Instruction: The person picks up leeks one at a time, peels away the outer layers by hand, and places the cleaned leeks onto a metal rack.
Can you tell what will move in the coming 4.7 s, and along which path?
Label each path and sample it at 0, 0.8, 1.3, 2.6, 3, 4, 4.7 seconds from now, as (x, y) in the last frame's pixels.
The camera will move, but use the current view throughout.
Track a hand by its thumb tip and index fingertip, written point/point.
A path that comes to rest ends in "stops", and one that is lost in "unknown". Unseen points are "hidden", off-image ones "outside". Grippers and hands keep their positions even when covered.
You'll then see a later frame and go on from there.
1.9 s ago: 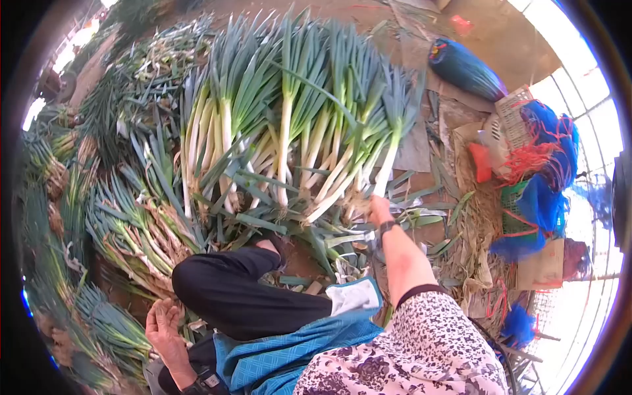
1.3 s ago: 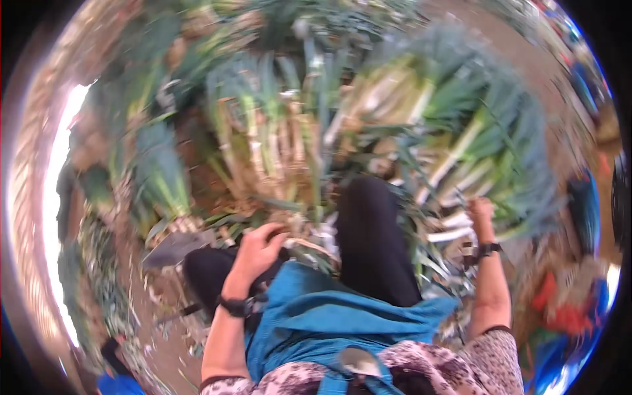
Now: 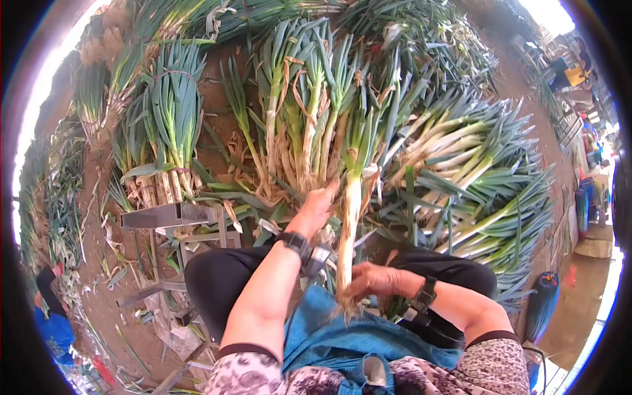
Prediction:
thick leek with roots: (353, 197) (349, 221) (378, 217) (361, 216) (420, 224) (440, 229) (408, 204)
left hand: (336, 184)/(335, 191) (342, 182)/(349, 188) (373, 179)/(382, 182) (384, 195)/(390, 196) (422, 230)/(428, 227) (434, 245)/(436, 243) (354, 283)/(342, 277)
right hand: (347, 291)/(339, 290) (356, 279)/(357, 286) (395, 190)/(385, 199) (373, 272)/(373, 270) (446, 188)/(432, 187) (469, 189)/(458, 187) (458, 193)/(444, 187)

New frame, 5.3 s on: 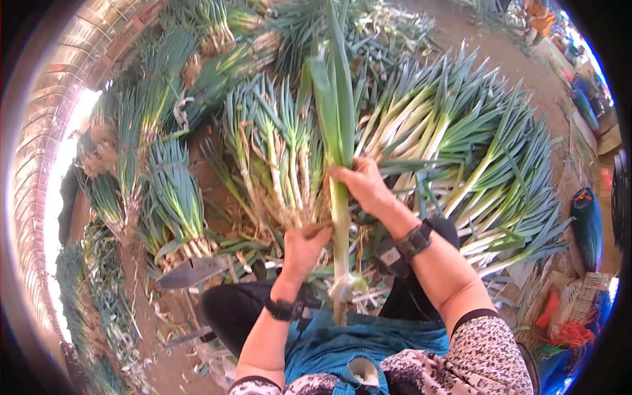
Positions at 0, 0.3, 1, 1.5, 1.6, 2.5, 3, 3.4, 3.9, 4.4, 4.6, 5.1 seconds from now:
thick leek with roots: (340, 188) (346, 173) (377, 185) (391, 190) (396, 190) (409, 197) (409, 186) (430, 177) (544, 252) (494, 243) stops
pale outer leek skin: hidden hidden hidden hidden hidden (336, 284) (351, 292) (340, 317) (431, 305) stops
left hand: (329, 228)/(329, 227) (308, 230)/(318, 228) (361, 239)/(361, 222) (356, 261)/(365, 269) (348, 284)/(356, 289) (326, 318)/(322, 315) (336, 281)/(343, 276) (317, 303)/(320, 313) (330, 298)/(323, 278) (305, 264)/(301, 256) (305, 271)/(303, 264) (331, 278)/(329, 276)
right hand: (331, 169)/(331, 173) (344, 150)/(342, 154) (393, 128)/(370, 138) (389, 131)/(385, 145) (403, 127)/(397, 141) (426, 136)/(427, 144) (425, 130)/(421, 144) (471, 128)/(465, 137) (568, 229)/(566, 238) (476, 159)/(474, 160) (470, 225)/(470, 233) (482, 239)/(490, 255)

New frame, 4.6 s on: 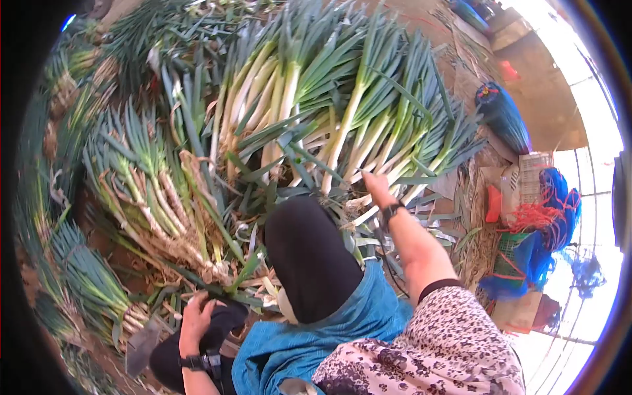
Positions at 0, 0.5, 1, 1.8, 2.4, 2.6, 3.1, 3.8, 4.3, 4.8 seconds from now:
long curved peeled leek: hidden hidden hidden hidden (377, 142) (376, 147) (373, 131) (370, 123) (362, 149) (307, 119)
slender peeled leek: hidden hidden hidden hidden (365, 156) (364, 163) (381, 164) (386, 134) (430, 156) (430, 156)
bunch of peeled leeks: (367, 146) (367, 146) (376, 144) (356, 119) stops
left hand: (211, 304)/(207, 297) (242, 293)/(241, 290) (237, 296)/(232, 290) (247, 281)/(246, 284) (248, 281)/(247, 282) (244, 287)/(244, 287) (251, 286)/(249, 286) (253, 288)/(250, 286) (252, 276)/(250, 273) (274, 115)/(294, 85)
right hand: (361, 168)/(367, 175) (385, 172)/(402, 183) (379, 141)/(395, 138) (395, 169)/(397, 177) (368, 159)/(367, 168) (394, 159)/(387, 168) (398, 140)/(394, 141) (381, 146)/(381, 145) (365, 138)/(371, 147) (298, 132)/(306, 121)

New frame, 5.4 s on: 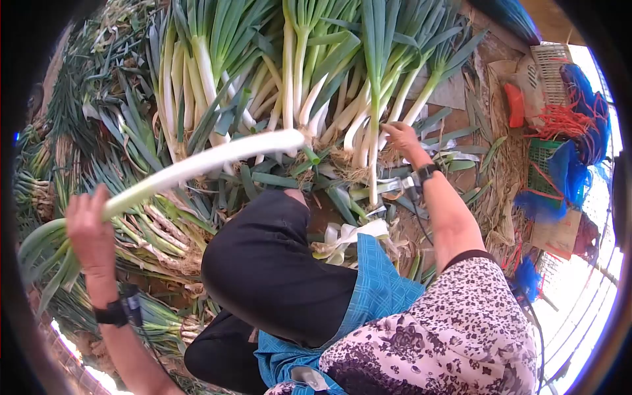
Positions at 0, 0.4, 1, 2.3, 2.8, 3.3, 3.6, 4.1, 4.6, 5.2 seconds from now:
thick leek with roots: hidden hidden hidden hidden hidden hidden (379, 113) (375, 89) (402, 125) (241, 186)
long curved peeled leek: (148, 188) (160, 246) (185, 362) outside hidden hidden hidden hidden hidden hidden
slender peeled leek: (374, 123) (369, 123) hidden outside hidden hidden hidden hidden hidden hidden
left hand: (98, 205)/(99, 185) (155, 221)/(160, 201) (177, 322)/(166, 306) outside unknown
right hand: (383, 126)/(385, 127) (352, 133)/(361, 129) (292, 368)/(229, 305) (198, 326)/(192, 327) unknown

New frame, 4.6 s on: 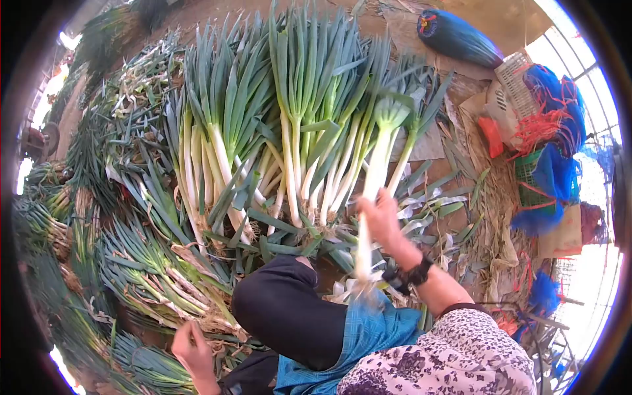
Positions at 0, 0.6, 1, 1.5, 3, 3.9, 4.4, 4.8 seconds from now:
thick leek with roots: (373, 188) (261, 240) (248, 210) (259, 207) (302, 244) (268, 349) (241, 327) (228, 333)
peeled leek with fanned leaves: hidden hidden (354, 166) (374, 172) (413, 199) (262, 243) (279, 231) (232, 180)
thin leek with narrow leaves: hidden hidden hidden (382, 172) (402, 172) (282, 193) (289, 193) (283, 187)
left hand: (195, 326)/(194, 328) (250, 211)/(254, 219) (250, 189)/(248, 194) (266, 188)/(263, 196) (306, 219)/(303, 218) (268, 345)/(261, 310) (238, 322)/(228, 303) (246, 320)/(236, 311)
right hand: (359, 200)/(363, 199) (351, 194)/(353, 197) (347, 175)/(350, 176) (366, 186)/(376, 180) (420, 279)/(428, 265) (384, 316)/(375, 303) (357, 291)/(356, 293) (310, 258)/(303, 239)

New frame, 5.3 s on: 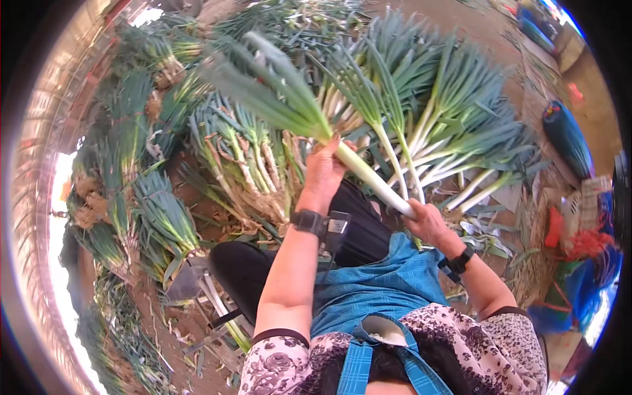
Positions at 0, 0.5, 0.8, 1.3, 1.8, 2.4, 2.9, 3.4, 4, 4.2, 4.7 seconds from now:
thick leek with roots: (344, 156) (247, 190) (162, 278) (241, 341) hidden hidden hidden hidden hidden hidden hidden
slim peeled leek: hidden hidden hidden hidden (433, 153) (432, 140) (446, 161) (412, 123) stops
stout white-stemmed leek: hidden hidden hidden hidden hidden hidden hidden (452, 154) (447, 164) (446, 166) (448, 139)
left hand: (332, 136)/(339, 137) (196, 188)/(205, 184) (142, 319)/(145, 311) (232, 356)/(231, 358) unknown
right hand: (406, 218)/(406, 209) (439, 204)/(443, 207) (431, 239)/(437, 246) (419, 207)/(424, 211) unknown

